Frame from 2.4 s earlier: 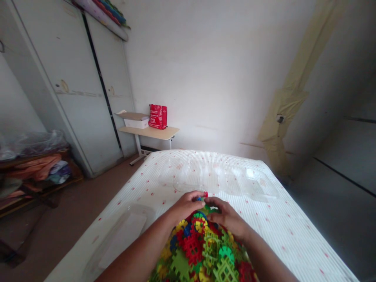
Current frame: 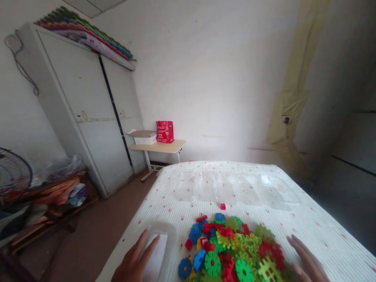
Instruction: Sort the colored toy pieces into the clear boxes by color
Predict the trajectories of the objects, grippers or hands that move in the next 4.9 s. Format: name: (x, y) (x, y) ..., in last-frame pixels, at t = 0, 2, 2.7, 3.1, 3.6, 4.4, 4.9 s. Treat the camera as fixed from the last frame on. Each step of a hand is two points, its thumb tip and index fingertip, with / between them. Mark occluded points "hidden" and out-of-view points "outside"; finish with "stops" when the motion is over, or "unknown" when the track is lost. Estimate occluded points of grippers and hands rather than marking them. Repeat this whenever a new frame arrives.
light green grid pieces: (269, 271) (269, 271) (269, 271) (271, 272) (285, 267) (256, 241) (276, 208)

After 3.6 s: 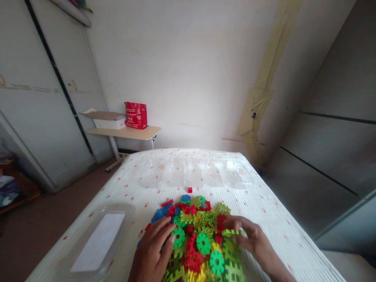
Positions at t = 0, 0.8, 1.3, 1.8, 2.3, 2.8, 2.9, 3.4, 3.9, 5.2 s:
light green grid pieces: (231, 233) (212, 216) (233, 187) (234, 177) (234, 177) (234, 177) (234, 177) (234, 177) (234, 177) hidden
light green lattice pieces: hidden hidden hidden hidden (210, 224) (216, 225) (213, 224) (225, 208) (232, 199) (236, 177)
left hand: (173, 238)/(176, 225) (175, 241)/(177, 226) (175, 241)/(177, 226) (174, 241)/(177, 226) (175, 241)/(177, 227) (175, 241)/(178, 227) (175, 241)/(178, 227) (175, 242)/(178, 227) (175, 242)/(178, 226) (181, 221)/(187, 215)
right hand: (233, 235)/(237, 235) (210, 218)/(207, 215) (229, 189)/(229, 184) (241, 170)/(240, 169) (222, 210)/(222, 207) (217, 218)/(216, 215) (215, 224)/(214, 220) (224, 204)/(224, 203) (229, 194)/(230, 192) (242, 212)/(241, 216)

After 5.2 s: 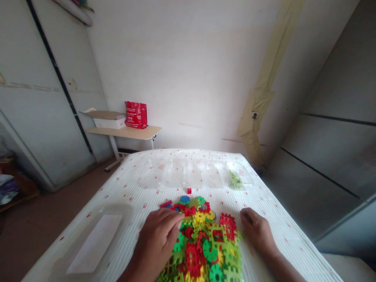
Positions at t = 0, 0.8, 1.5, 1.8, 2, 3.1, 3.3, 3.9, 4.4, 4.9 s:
light green solid gear piece: (194, 203) (197, 206) (216, 244) (213, 242) (211, 245) (238, 170) (237, 177) stops
left hand: (179, 223)/(186, 217) (197, 205)/(196, 201) (217, 240)/(223, 227) (214, 240)/(217, 227) (213, 242)/(215, 232) (244, 166)/(241, 164) (243, 166)/(240, 164) (172, 239)/(176, 236) (168, 259)/(171, 243) (170, 259)/(171, 242)
right hand: (242, 215)/(240, 218) (242, 213)/(239, 215) (242, 213)/(238, 214) (242, 214)/(238, 214) (242, 213)/(238, 214) (244, 212)/(241, 211) (244, 212)/(241, 211) (242, 231)/(241, 231) (234, 235)/(239, 233) (244, 232)/(245, 231)

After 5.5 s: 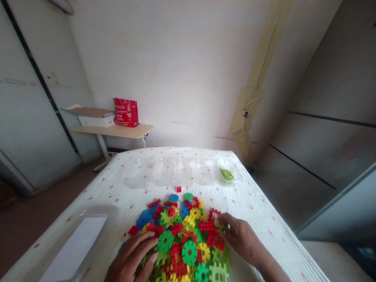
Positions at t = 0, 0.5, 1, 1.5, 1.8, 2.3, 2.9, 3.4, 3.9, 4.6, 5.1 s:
light green toothed pieces: (220, 225) (220, 226) (219, 228) (228, 224) (236, 262) (223, 253) (233, 182) (227, 175) stops
light green ring gear piece: (169, 216) (169, 216) (169, 216) (169, 216) (169, 216) (169, 216) (169, 216) (169, 216) (168, 213) (174, 201) (190, 235)
left hand: (155, 259)/(157, 241) (155, 258)/(157, 240) (155, 258)/(158, 240) (154, 258)/(157, 240) (155, 258)/(157, 240) (154, 258)/(157, 240) (154, 258)/(157, 240) (154, 258)/(157, 241) (170, 218)/(169, 208) (167, 202)/(174, 198) (185, 237)/(184, 242)
right hand: (227, 231)/(218, 226) (224, 229)/(219, 230) (218, 232)/(219, 232) (223, 227)/(223, 230) (240, 278)/(233, 265) (229, 267)/(223, 253) (233, 178)/(237, 182) (235, 174)/(235, 177) (234, 219)/(236, 226) stops

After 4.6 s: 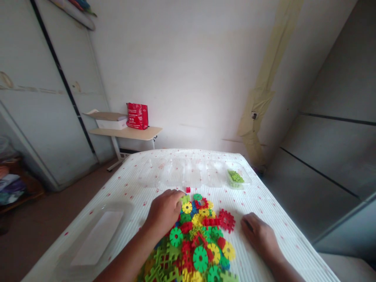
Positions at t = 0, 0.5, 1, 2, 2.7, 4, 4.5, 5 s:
light green ring gear piece: (184, 201) (200, 233) (199, 219) (191, 215) (234, 166) (235, 177) stops
red gear piece: (226, 221) (226, 221) (226, 221) (226, 221) (226, 221) (224, 199) (216, 176) (215, 181)
left hand: (178, 201)/(185, 198) (196, 235)/(194, 240) (196, 220)/(200, 218) (192, 216)/(195, 219) (239, 166)/(235, 162) (164, 232)/(166, 229) stops
right hand: (243, 221)/(244, 227) (243, 220)/(244, 227) (243, 221)/(244, 227) (244, 220)/(244, 227) (244, 220)/(244, 226) (228, 198)/(227, 199) (219, 170)/(219, 167) (224, 228)/(209, 222)

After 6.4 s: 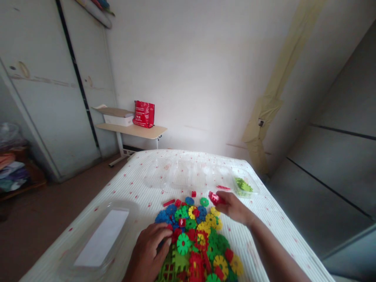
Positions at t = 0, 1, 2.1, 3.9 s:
red toothed block pieces: (214, 198) (220, 182) stops
light green flat toothed piece: (181, 262) (181, 262) (168, 263) (245, 185)
left hand: (169, 239)/(172, 236) (161, 239)/(166, 232) (166, 258)/(164, 262) unknown
right hand: (219, 206)/(219, 207) (246, 228)/(243, 225) (248, 241)/(248, 247) (250, 186)/(250, 186)

